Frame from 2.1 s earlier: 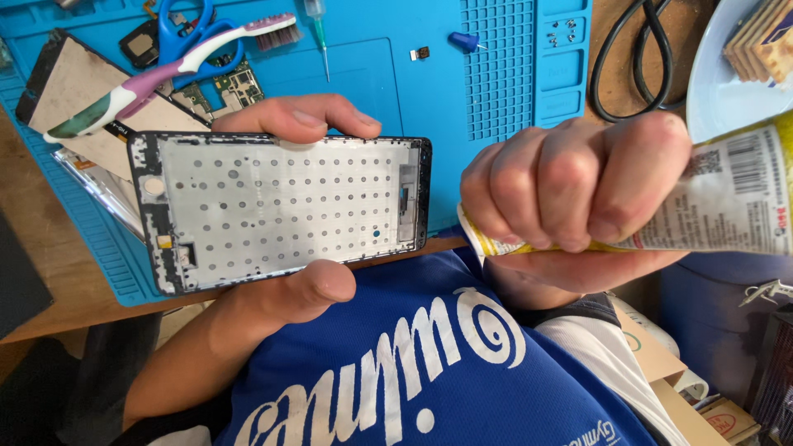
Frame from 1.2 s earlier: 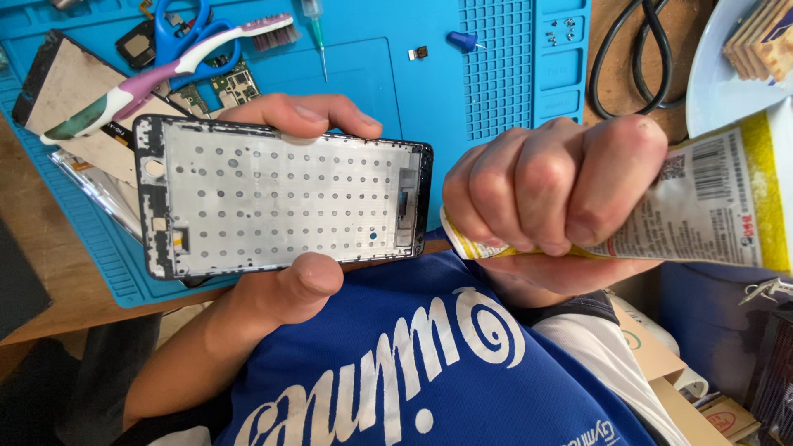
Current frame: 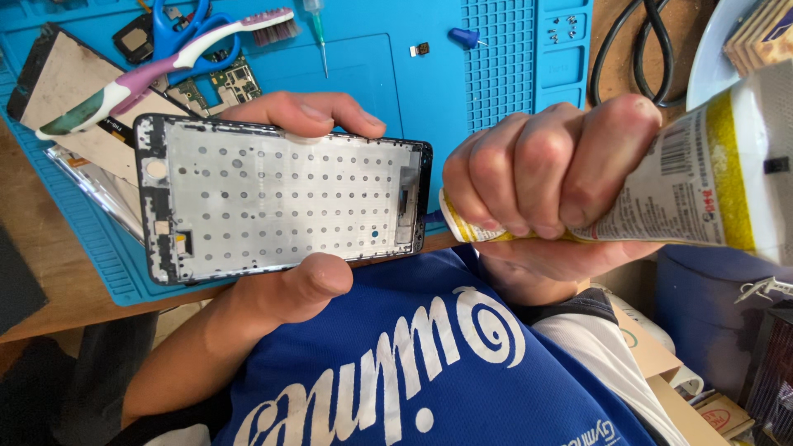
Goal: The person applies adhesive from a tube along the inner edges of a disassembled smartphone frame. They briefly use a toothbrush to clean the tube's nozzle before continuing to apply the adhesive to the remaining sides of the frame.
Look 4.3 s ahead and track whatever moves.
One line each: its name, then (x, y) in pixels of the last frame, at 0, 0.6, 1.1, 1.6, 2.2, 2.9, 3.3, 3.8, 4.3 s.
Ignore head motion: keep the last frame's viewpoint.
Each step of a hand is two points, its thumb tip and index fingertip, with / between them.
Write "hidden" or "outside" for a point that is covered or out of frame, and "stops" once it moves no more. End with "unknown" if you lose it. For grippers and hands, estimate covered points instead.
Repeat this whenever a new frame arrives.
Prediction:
black phone frame with perforated silver plate: (284, 199) (285, 199) (268, 177) (278, 170) (274, 170) (416, 151) (398, 169) stops
yellow and purple adhesive tube: (623, 196) (621, 194) (708, 140) (651, 98) (620, 68) (660, 69) (641, 105) (455, 273) (184, 281)
left hand: (336, 276)/(315, 127) (336, 280)/(320, 129) (141, 259)/(341, 107) (73, 194)/(299, 110) (112, 310)/(320, 117) (428, 273)/(367, 144) (431, 264)/(378, 144) (458, 304)/(446, 225) (134, 309)/(164, 182)
right hand: (669, 224)/(578, 212) (658, 226)/(577, 211) outside/(767, 131) (727, 73)/(710, 3) (717, 30)/outside (767, 36)/outside (734, 76)/(680, 31) (482, 340)/(391, 237) unknown

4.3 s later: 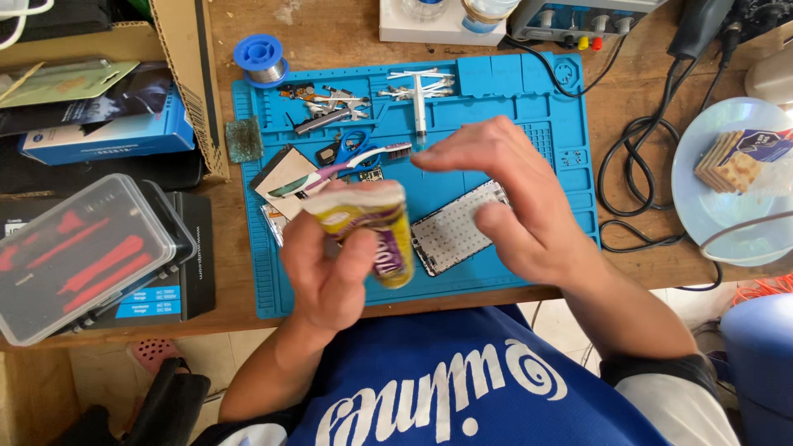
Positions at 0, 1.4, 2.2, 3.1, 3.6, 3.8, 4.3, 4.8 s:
yellow and purple adhesive tube: (378, 235) (376, 231) (455, 210) (426, 214) (451, 227) (456, 231) (451, 231) (445, 228)
purple, white and green toothbrush: (337, 168) (442, 104) (508, 181) (487, 191) (494, 194) (498, 200) (485, 199) (477, 196)
left hand: (364, 237)/(376, 193) (364, 196)/(372, 194) (450, 176)/(444, 179) (454, 204)/(452, 188) (450, 205)/(453, 189) (454, 211)/(463, 186) (439, 203)/(439, 179) (433, 188)/(433, 175)
right hand: (483, 210)/(422, 165) (466, 115)/(476, 100) (506, 188)/(526, 180) (476, 197)/(473, 184) (465, 211)/(478, 196) (477, 210)/(479, 183) (462, 201)/(470, 185) (457, 194)/(462, 182)

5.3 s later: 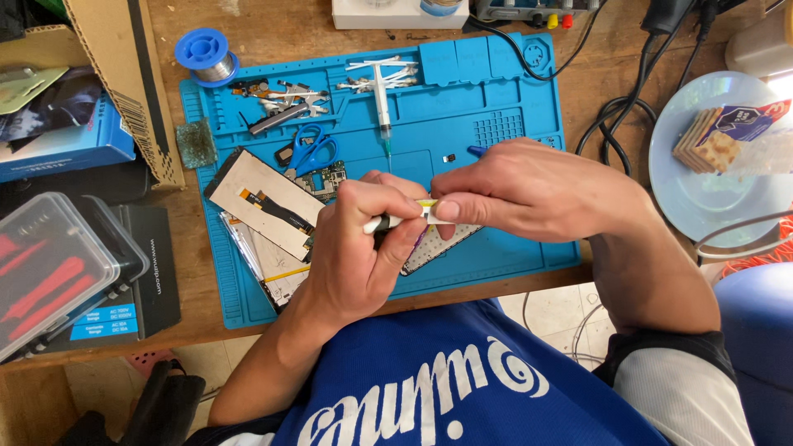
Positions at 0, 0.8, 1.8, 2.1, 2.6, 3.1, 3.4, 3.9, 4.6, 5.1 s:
yellow and purple adhesive tube: (419, 229) (411, 205) (401, 221) (391, 214) (398, 205) (392, 216) (408, 230) (412, 213) (408, 212) (386, 211)
purple, white and green toothbrush: (452, 211) (458, 192) (444, 180) (433, 167) (438, 154) (433, 170) (458, 190) (453, 169) (454, 176) (450, 187)
left hand: (415, 217)/(402, 204) (410, 202)/(395, 172) (398, 188)/(416, 184) (383, 174)/(407, 176) (387, 174)/(409, 145) (385, 174)/(403, 175) (414, 196)/(424, 188) (411, 183)/(418, 170) (392, 186)/(416, 177) (405, 198)/(413, 187)
right hand: (442, 211)/(451, 236) (439, 211)/(470, 202) (440, 192)/(487, 208) (427, 178)/(481, 179) (423, 166)/(470, 159) (405, 186)/(460, 169) (438, 208)/(473, 196) (428, 182)/(473, 172) (427, 191)/(474, 180) (425, 197)/(455, 185)

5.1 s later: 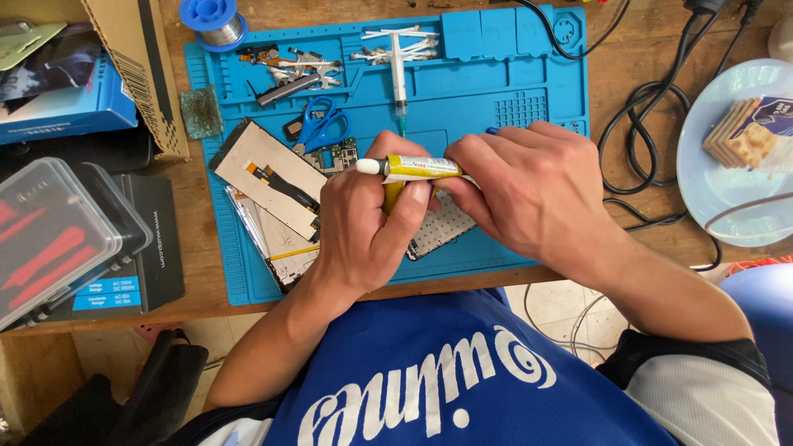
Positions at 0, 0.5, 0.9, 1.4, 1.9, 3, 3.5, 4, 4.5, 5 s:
black phone frame with perforated silver plate: (442, 223) (442, 223) (442, 223) (442, 223) (442, 223) (442, 223) (442, 223) (482, 184) (511, 172) (438, 172)
yellow and purple adhesive tube: (399, 192) (396, 188) (415, 199) (410, 206) (441, 209) (535, 189) (602, 161) (666, 173) (656, 173) (619, 203)
purple, white and green toothbrush: (468, 170) (455, 160) (450, 170) (473, 174) (510, 209) (588, 159) (665, 98) (748, 125) (731, 122) (691, 168)
left hand: (421, 179)/(428, 168) (417, 180)/(424, 169) (403, 168)/(414, 177) (397, 189)/(424, 172) (426, 226)/(466, 193) (461, 207)/(463, 126) (428, 279)/(411, 183) (418, 249)/(412, 176) (409, 259)/(353, 156) (335, 126)/(406, 94)
right hand: (440, 179)/(472, 168) (431, 159)/(427, 117) (449, 148)/(417, 121) (572, 184)/(663, 69) (445, 246)/(414, 207) (584, 124)/(522, 173) (687, 91)/(619, 140) (783, 118)/(688, 156) (751, 118)/(681, 152) (715, 178)/(635, 197)

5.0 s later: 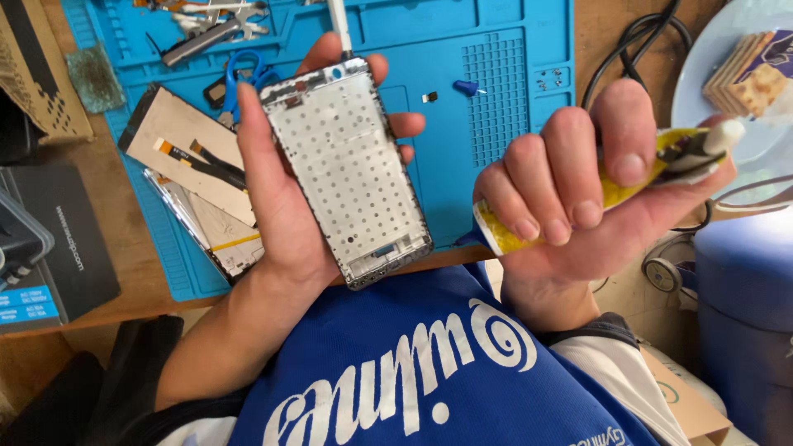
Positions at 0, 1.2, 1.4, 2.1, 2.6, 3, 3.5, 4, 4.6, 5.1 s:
black phone frame with perforated silver plate: (347, 171) (270, 195) (277, 196) (276, 184) (265, 193) (255, 184) (265, 182) (282, 177) (294, 168) (306, 164)
yellow and purple adhesive tube: (601, 192) (536, 336) (516, 326) (611, 290) (568, 284) (563, 252) (548, 242) (551, 222) (539, 217) (538, 209)
purple, white and green toothbrush: (700, 146) hidden hidden hidden (667, 291) (652, 244) (645, 238) (645, 201) (630, 204) (628, 186)
left hand: (243, 93)/(337, 44) (203, 101)/(329, 59) (205, 99)/(331, 56) (193, 100)/(318, 50) (180, 127)/(313, 64) (168, 139)/(302, 72) (178, 134)/(308, 78) (191, 128)/(317, 87) (199, 130)/(316, 89) (212, 125)/(330, 94)
right hand: (733, 161)/(622, 184) (564, 345)/(586, 388) (615, 373)/(568, 383) (629, 352)/(651, 303) (614, 255)/(616, 301) (600, 255)/(602, 261) (602, 249)/(582, 251) (611, 228)/(577, 227) (599, 227)/(564, 224) (651, 149)/(553, 214)

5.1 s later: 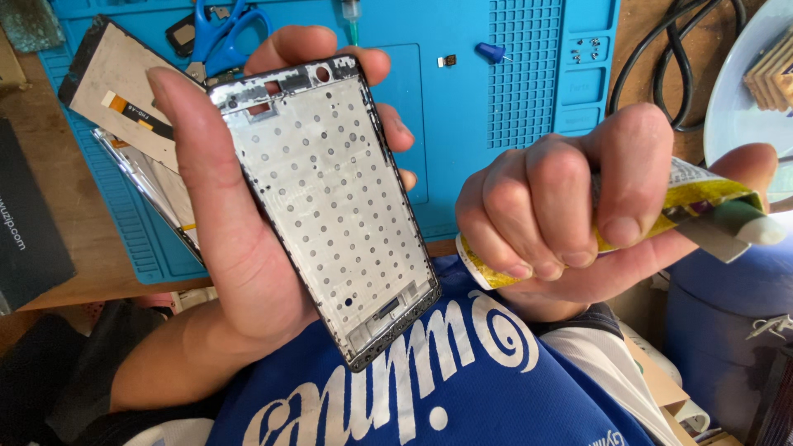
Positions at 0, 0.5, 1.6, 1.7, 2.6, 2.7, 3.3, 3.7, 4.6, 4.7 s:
black phone frame with perforated silver plate: (326, 208) (330, 208) (334, 210) (335, 209) (343, 209) (343, 209) (347, 210) (348, 210) (355, 213) (356, 213)
yellow and purple adhesive tube: (597, 229) (595, 227) (582, 224) (582, 223) (581, 221) (581, 221) (589, 221) (585, 222) (591, 220) (592, 220)
purple, white and green toothbrush: (734, 217) (731, 218) (711, 224) (712, 227) (707, 229) (708, 228) (727, 238) (719, 236) (733, 236) (733, 235)
left hand: (163, 97)/(337, 57) (177, 98)/(343, 57) (196, 94)/(352, 63) (193, 94)/(352, 62) (210, 90)/(357, 62) (210, 90)/(363, 62) (217, 88)/(365, 64) (219, 87)/(368, 66) (231, 91)/(376, 69) (231, 91)/(376, 69)
right hand: (772, 170)/(620, 239) (767, 170)/(615, 231) (691, 237)/(597, 227) (678, 244)/(601, 232) (714, 227)/(596, 230) (698, 231)/(598, 225) (699, 251)/(610, 232) (697, 251)/(602, 229) (704, 244)/(613, 226) (697, 256)/(610, 228)

